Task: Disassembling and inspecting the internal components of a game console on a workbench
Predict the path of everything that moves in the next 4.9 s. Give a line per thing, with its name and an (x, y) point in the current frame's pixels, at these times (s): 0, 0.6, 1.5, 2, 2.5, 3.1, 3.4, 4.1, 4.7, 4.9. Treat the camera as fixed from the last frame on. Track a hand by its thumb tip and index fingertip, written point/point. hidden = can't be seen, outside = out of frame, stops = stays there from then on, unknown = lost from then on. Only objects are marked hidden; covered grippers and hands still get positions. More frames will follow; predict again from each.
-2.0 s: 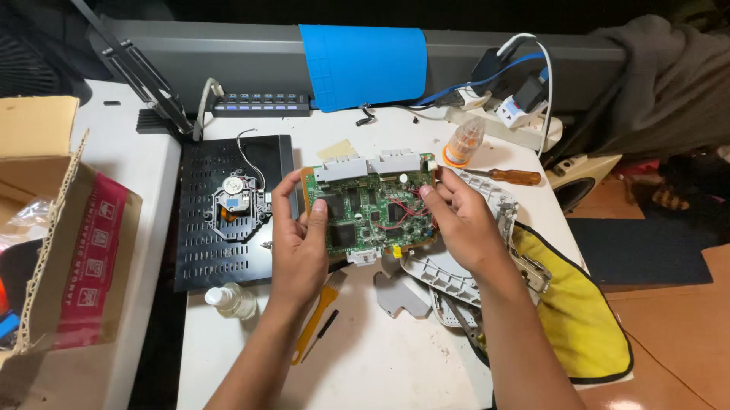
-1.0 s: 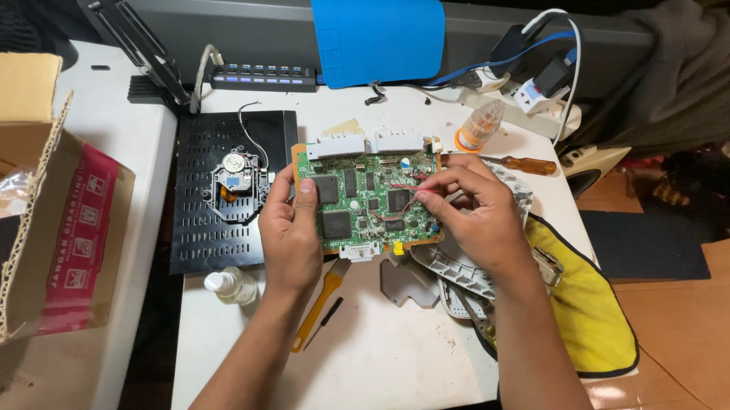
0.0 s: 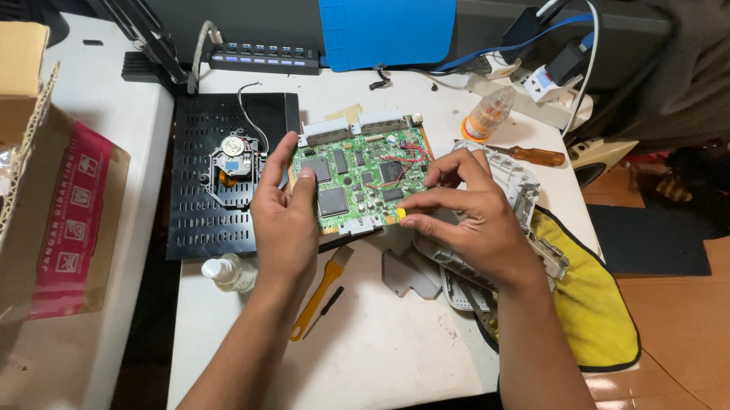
green console circuit board: (360, 177) (366, 178) (364, 174) (368, 174) (378, 158) (375, 140) (407, 159) (400, 166) (379, 161) (379, 162)
left hand: (304, 178)/(287, 137) (327, 176)/(325, 146) (320, 180)/(309, 140) (324, 180)/(312, 139) (325, 178)/(307, 134) (326, 169)/(300, 117) (336, 176)/(339, 141) (321, 163)/(328, 157) (309, 160)/(317, 157) (310, 159)/(318, 155)
right hand: (402, 220)/(401, 202) (386, 230)/(384, 222) (375, 230)/(378, 205) (384, 214)/(384, 201) (395, 208)/(407, 179) (421, 183)/(424, 174) (449, 170)/(468, 146) (456, 178)/(462, 136) (443, 162)/(452, 152) (440, 160)/(445, 157)

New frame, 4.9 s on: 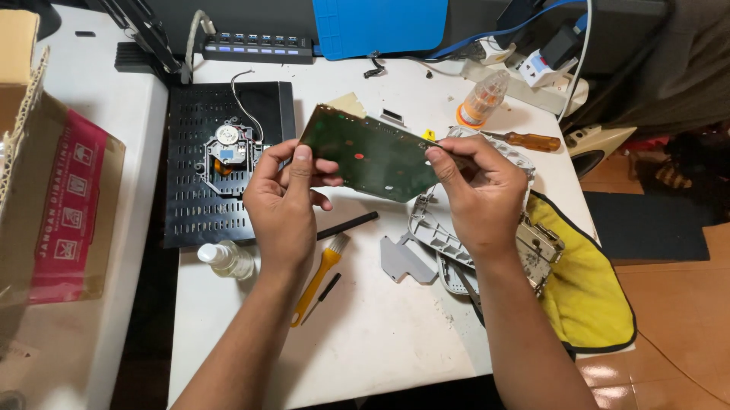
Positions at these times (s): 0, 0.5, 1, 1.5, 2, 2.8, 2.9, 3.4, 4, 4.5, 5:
green console circuit board: (371, 151) (362, 145) (370, 133) (359, 135) (370, 160) (384, 182) (385, 180) (377, 183) stops
left hand: (301, 150)/(309, 146) (263, 155)/(294, 140) (304, 167)/(282, 119) (286, 159)/(277, 126) (300, 167)/(293, 140) (324, 159)/(332, 170) (327, 160)/(333, 170) (320, 156)/(330, 174) (338, 168)/(327, 175) (327, 164)/(326, 175) (319, 163)/(322, 178)
right hand: (432, 149)/(437, 145) (426, 152)/(427, 147) (469, 151)/(481, 122) (446, 163)/(449, 125) (437, 149)/(433, 124) (440, 147)/(439, 137) (451, 145)/(446, 135) (433, 138)/(421, 131) (393, 180)/(428, 128) (409, 169)/(433, 130) (408, 175)/(434, 136)

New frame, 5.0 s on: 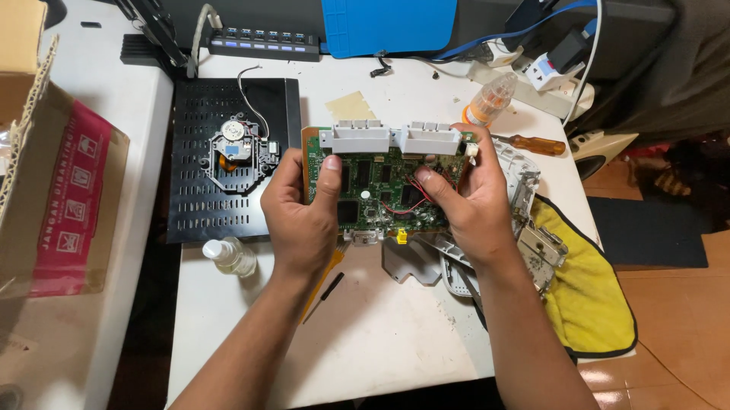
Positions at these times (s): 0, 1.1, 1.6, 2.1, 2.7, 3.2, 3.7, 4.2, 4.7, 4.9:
green console circuit board: (384, 182) (392, 185) (399, 183) (386, 172) (370, 159) stops
left hand: (329, 159)/(331, 175) (338, 160)/(342, 176) (381, 192)/(360, 156) (370, 186)/(346, 155) (359, 175)/(328, 144) (329, 150)/(321, 142) (335, 159)/(326, 147) (348, 175)/(332, 149) stops
right hand: (418, 173)/(445, 135) (435, 162)/(454, 134) (441, 156)/(460, 129) (451, 152)/(457, 121) (412, 199)/(419, 153) (419, 192)/(422, 145) (403, 185)/(421, 122) (398, 182)/(420, 122) (391, 194)/(424, 118) (395, 187)/(427, 118)

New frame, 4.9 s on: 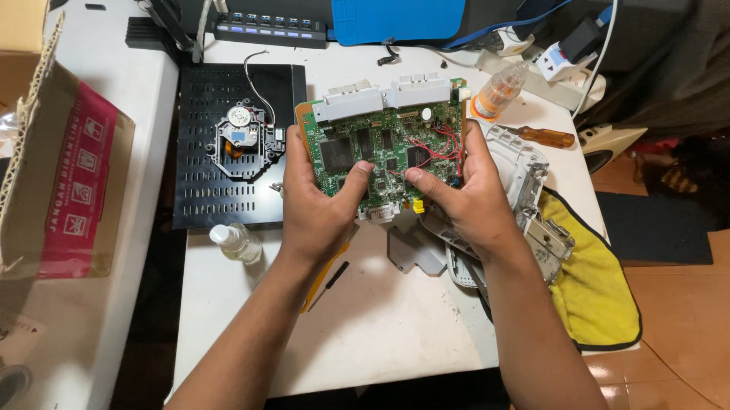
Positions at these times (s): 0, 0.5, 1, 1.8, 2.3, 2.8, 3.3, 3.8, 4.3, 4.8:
green console circuit board: (383, 148) (394, 142) (399, 142) (402, 193) (374, 312) (371, 305) (364, 329) (359, 316) stops
left hand: (361, 162)/(339, 136) (379, 181)/(340, 118) (373, 175)/(353, 117) (351, 173)/(321, 108) (351, 317)/(328, 262) (347, 309)/(331, 257) (324, 314)/(304, 285) (316, 292)/(310, 274) (312, 292)/(314, 268) (324, 294)/(320, 280)
right hand: (403, 175)/(438, 105) (406, 176)/(448, 101) (398, 197)/(461, 93) (450, 235)/(503, 134) (401, 337)/(440, 261) (400, 332)/(448, 258) (413, 319)/(417, 278) (422, 316)/(421, 276) (408, 321)/(404, 304) (400, 337)/(397, 316)

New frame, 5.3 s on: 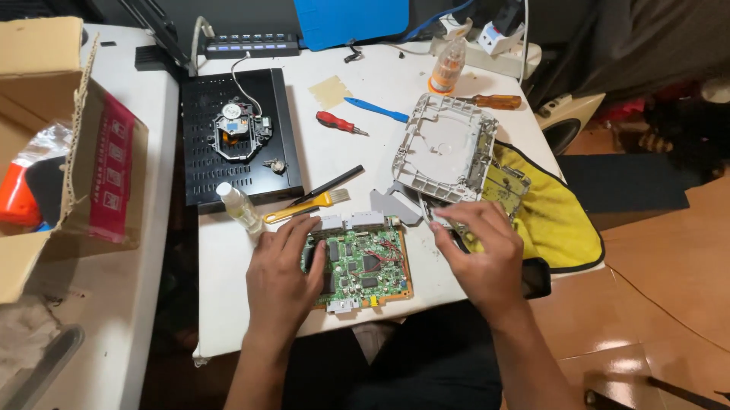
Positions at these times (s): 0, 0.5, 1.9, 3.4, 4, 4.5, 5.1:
grey plastic console top shell: (445, 148) (444, 145) (410, 71) (335, 84) stops
smaller metal shield with raised centre: (500, 190) (500, 190) (500, 190) (500, 190) (449, 174) (461, 162) (433, 131)
left hand: (320, 244)/(319, 218) (323, 243)/(317, 218) (315, 246)/(314, 219) (314, 245)/(313, 219) (317, 245)/(318, 221) (316, 244)/(318, 221) (307, 236)/(305, 217)
right hand: (433, 222)/(437, 214) (434, 199)/(432, 183) (436, 153)/(445, 126) (383, 147)/(379, 119) (430, 221)/(465, 151) (459, 186)/(463, 171) (554, 120)/(559, 108)

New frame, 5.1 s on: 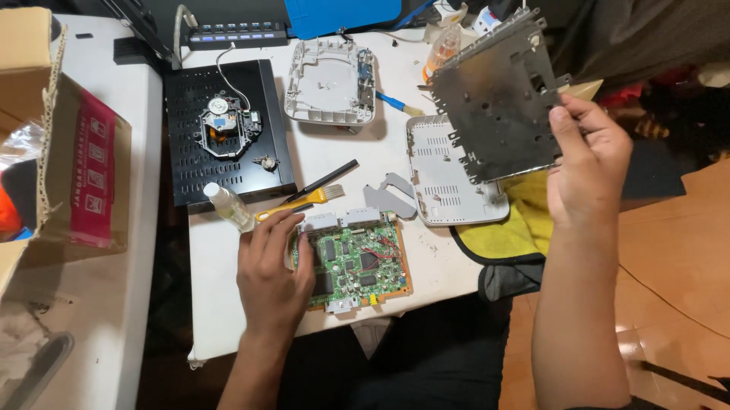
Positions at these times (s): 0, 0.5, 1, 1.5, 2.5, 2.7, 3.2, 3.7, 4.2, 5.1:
large flat metal shield plate: (500, 102) (377, 130) (365, 149) (357, 152) (330, 138) (343, 135) (289, 113) (328, 121) (347, 126) (337, 139)
smaller metal shield with raised centre: (430, 123) (406, 98) (521, 91) (488, 102) (458, 120) (463, 116) (489, 109) (466, 118) (471, 116) (460, 127)
left hand: (303, 236)/(301, 215) (349, 164)/(341, 158) (331, 155)/(330, 148) (323, 153)/(325, 146) (308, 148)/(302, 137) (321, 155)/(314, 144) (299, 146)/(280, 139) (309, 149)/(299, 143) (317, 153)/(308, 140) (311, 153)/(305, 139)
right hand: (556, 112)/(561, 99) (432, 136)/(431, 124) (537, 126)/(534, 112) (515, 138)/(516, 118) (502, 139)/(501, 121) (505, 136)/(503, 119) (534, 127)/(516, 118) (526, 130)/(510, 117) (526, 128)/(512, 108) (452, 173)/(447, 150)

